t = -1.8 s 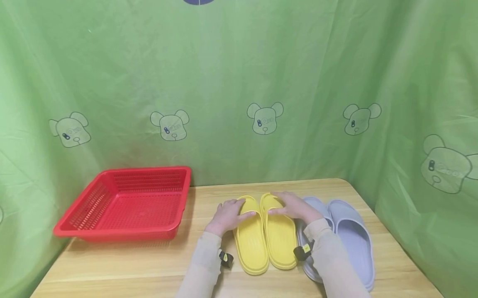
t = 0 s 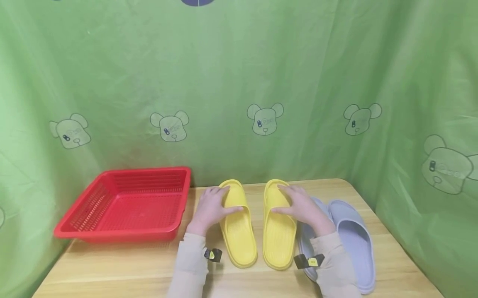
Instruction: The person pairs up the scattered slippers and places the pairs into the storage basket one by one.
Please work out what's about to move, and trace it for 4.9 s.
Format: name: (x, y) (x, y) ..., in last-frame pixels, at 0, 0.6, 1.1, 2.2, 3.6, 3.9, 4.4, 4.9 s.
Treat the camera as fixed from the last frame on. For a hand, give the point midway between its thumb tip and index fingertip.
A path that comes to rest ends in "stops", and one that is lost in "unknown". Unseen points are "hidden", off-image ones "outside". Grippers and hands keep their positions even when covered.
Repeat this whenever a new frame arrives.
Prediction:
yellow slipper: (238, 223) (234, 220) (231, 215) (222, 202) (217, 188) (216, 186) stops
yellow slipper: (279, 224) (280, 220) (281, 210) (282, 197) (284, 192) (285, 190) stops
left hand: (248, 196) (243, 194) (238, 191) (225, 184) (215, 178) (213, 178) (208, 178) (207, 178)
right hand: (287, 196) (290, 193) (296, 187) (304, 180) (310, 178) (310, 176) (313, 175) (315, 176)

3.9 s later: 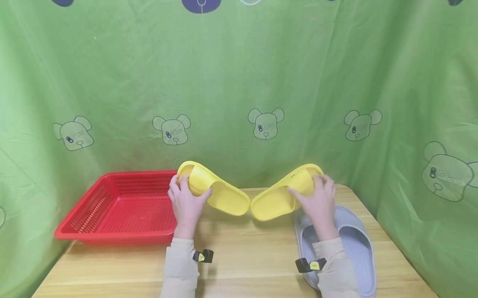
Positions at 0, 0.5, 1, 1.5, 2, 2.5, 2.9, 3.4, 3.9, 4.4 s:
yellow slipper: (216, 190) (213, 189) (213, 189) (214, 187) (220, 187) (228, 189) (233, 189) stops
left hand: (213, 181) (208, 181) (207, 181) (209, 181) (215, 181) (224, 183) (228, 183) stops

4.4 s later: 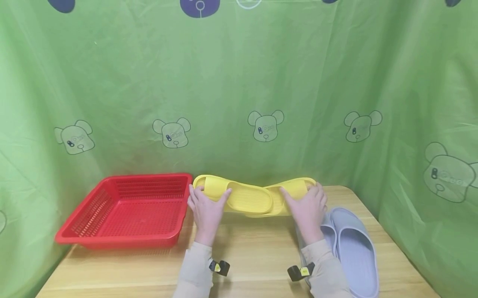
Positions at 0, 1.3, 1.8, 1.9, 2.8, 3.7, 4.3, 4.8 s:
yellow slipper: (235, 195) (242, 189) (244, 193) (244, 193) (247, 198) (255, 196) (260, 198) (259, 203)
yellow slipper: (279, 198) (284, 190) (284, 193) (284, 193) (285, 192) (289, 191) (295, 192) (294, 192)
left hand: (229, 188) (240, 189) (240, 190) (240, 188) (239, 189) (250, 190) (257, 198) (260, 202)

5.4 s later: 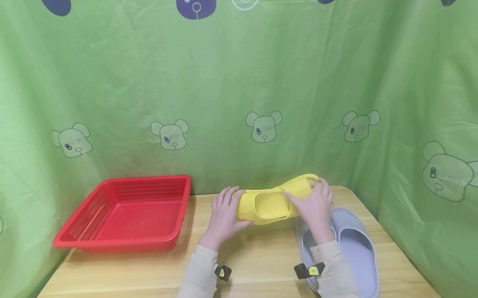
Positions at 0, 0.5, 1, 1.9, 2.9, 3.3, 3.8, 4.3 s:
yellow slipper: (258, 205) (258, 205) (260, 204) (259, 204) (244, 201) (242, 202) stops
yellow slipper: (291, 192) (291, 192) (293, 192) (291, 192) (277, 192) (274, 196) (273, 200) (273, 203)
left hand: (260, 206) (261, 207) (263, 206) (260, 206) (246, 202) (242, 202) stops
right hand: (308, 188) (307, 187) (309, 187) (309, 186) (297, 186) (291, 198) (290, 199) (289, 202)

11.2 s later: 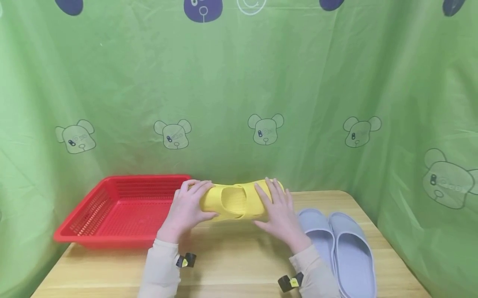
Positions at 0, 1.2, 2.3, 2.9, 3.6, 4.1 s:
yellow slipper: (223, 199) (201, 196) (177, 196) (164, 195) (150, 194) (141, 194)
yellow slipper: (251, 200) (230, 196) (207, 192) (193, 189) (181, 187) (172, 187)
left hand: (228, 199) (206, 197) (181, 196) (166, 195) (153, 194) (145, 195)
right hand: (266, 202) (258, 202) (247, 209) (233, 221) (224, 230) (215, 232)

